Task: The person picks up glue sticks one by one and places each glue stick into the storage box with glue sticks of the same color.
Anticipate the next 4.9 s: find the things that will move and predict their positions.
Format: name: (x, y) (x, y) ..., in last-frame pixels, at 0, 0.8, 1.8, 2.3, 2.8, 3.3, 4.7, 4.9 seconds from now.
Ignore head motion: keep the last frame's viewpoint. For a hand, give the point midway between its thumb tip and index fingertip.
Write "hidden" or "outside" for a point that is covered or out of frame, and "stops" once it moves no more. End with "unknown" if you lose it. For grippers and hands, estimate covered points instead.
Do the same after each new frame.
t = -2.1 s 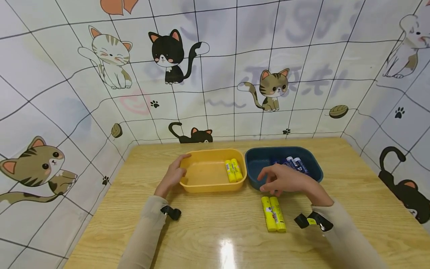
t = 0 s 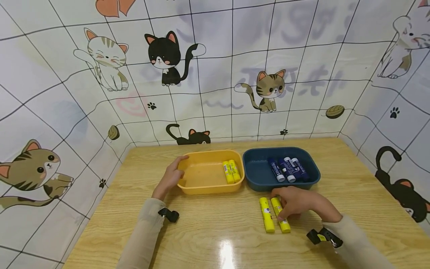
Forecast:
yellow glue stick: (280, 214) (282, 212) (279, 201) (269, 190) (254, 176) (234, 163) (218, 170) (218, 172)
right hand: (276, 211) (277, 210) (272, 197) (264, 186) (251, 170) (231, 157) (216, 164) (215, 165)

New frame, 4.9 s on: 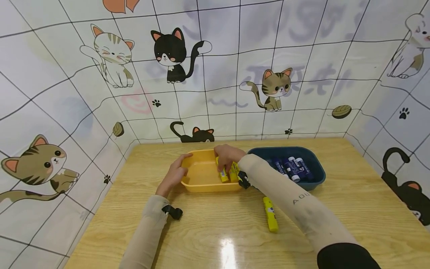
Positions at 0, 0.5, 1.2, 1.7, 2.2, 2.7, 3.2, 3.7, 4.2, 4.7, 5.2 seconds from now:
right hand: (219, 163) (222, 165) (225, 170) (226, 168) (226, 161) (241, 170) (255, 187) (263, 199) (267, 204) (267, 208) (270, 208)

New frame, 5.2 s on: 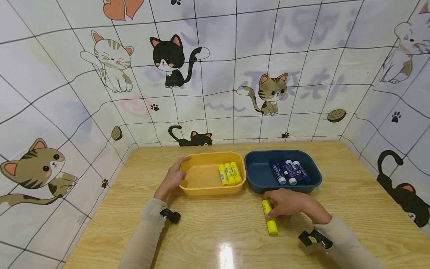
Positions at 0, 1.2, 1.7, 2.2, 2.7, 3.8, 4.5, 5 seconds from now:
yellow glue stick: (269, 217) (269, 218) (267, 214) (266, 210) (262, 205) (232, 167) (220, 158) (217, 165)
right hand: (267, 211) (266, 214) (264, 210) (264, 207) (260, 200) (232, 162) (220, 153) (217, 159)

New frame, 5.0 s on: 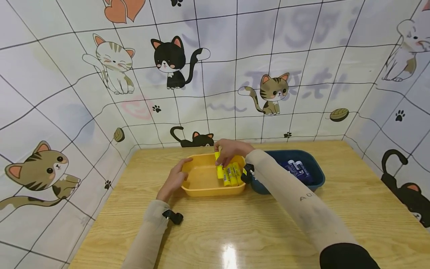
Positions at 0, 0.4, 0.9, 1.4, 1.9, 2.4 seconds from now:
yellow glue stick: (219, 165) (216, 171) (216, 173) (219, 176) stops
right hand: (218, 160) (218, 164) (217, 165) (217, 169) stops

